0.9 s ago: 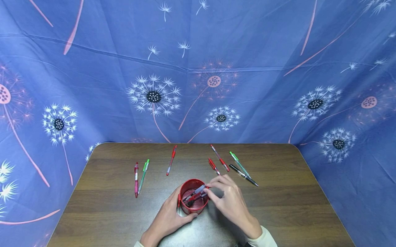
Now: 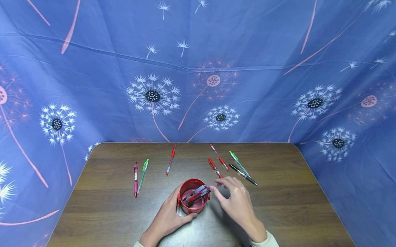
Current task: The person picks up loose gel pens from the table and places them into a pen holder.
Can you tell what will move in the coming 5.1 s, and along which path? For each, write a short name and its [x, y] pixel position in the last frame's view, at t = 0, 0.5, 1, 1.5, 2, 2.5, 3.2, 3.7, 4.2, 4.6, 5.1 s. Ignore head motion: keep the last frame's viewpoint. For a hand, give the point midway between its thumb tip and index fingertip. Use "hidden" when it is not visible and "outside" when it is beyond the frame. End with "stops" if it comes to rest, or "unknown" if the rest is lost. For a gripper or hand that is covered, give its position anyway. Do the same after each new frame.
right hand: [217, 187] [239, 187] [252, 182] [256, 174] [255, 171] [252, 173] [253, 175] [254, 174] [255, 172] [256, 169] [257, 168]

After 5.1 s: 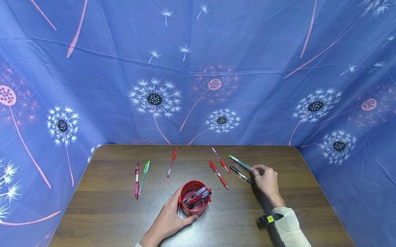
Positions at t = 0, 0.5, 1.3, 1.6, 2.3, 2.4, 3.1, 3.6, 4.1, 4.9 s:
green gel pen: [243, 164] [242, 163] [219, 169] [214, 174] [202, 185] [201, 185] [194, 191] [192, 193] stops
right hand: [258, 170] [258, 169] [240, 172] [235, 176] [220, 181] [218, 182] [203, 188] [200, 190] [200, 188] [223, 179]

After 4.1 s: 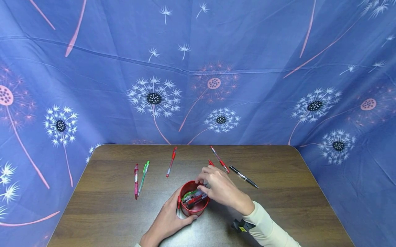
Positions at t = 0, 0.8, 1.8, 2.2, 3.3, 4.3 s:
right hand: [200, 188] [223, 179] [253, 182] [256, 179] [259, 188] [258, 187]

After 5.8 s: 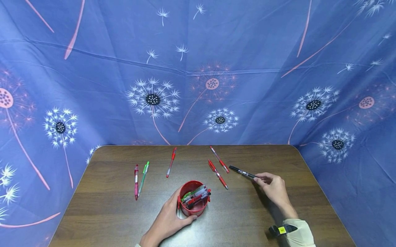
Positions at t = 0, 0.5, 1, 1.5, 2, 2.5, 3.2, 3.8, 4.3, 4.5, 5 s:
black gel pen: [245, 174] [248, 171] [248, 171] [242, 177] [235, 180] [222, 188] [209, 198] [202, 201] [199, 203] stops
right hand: [260, 179] [265, 176] [267, 176] [261, 181] [253, 183] [240, 188] [226, 195] [215, 200] [210, 202] [209, 203] [208, 205]

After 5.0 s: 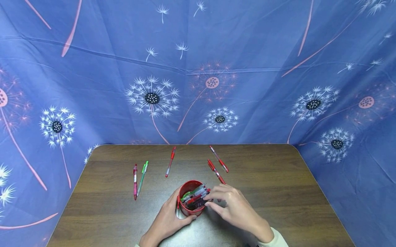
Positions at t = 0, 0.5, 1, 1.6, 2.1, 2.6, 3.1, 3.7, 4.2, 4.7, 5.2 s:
right hand: [208, 205] [205, 208] [206, 206] [205, 207] [206, 205] [219, 199] [235, 194] [230, 186] [228, 186] [230, 187] [235, 189]

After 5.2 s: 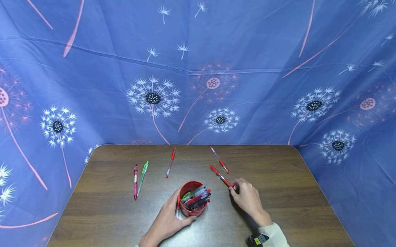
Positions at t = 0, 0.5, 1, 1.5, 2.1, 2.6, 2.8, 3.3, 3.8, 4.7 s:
red gel pen: [222, 177] [226, 180] [228, 182] [232, 184] [237, 183] [236, 179] [232, 178] [222, 180] [206, 189] [196, 196]
right hand: [235, 190] [241, 191] [244, 192] [248, 192] [255, 189] [256, 187] [254, 185] [244, 185] [228, 188] [211, 191]

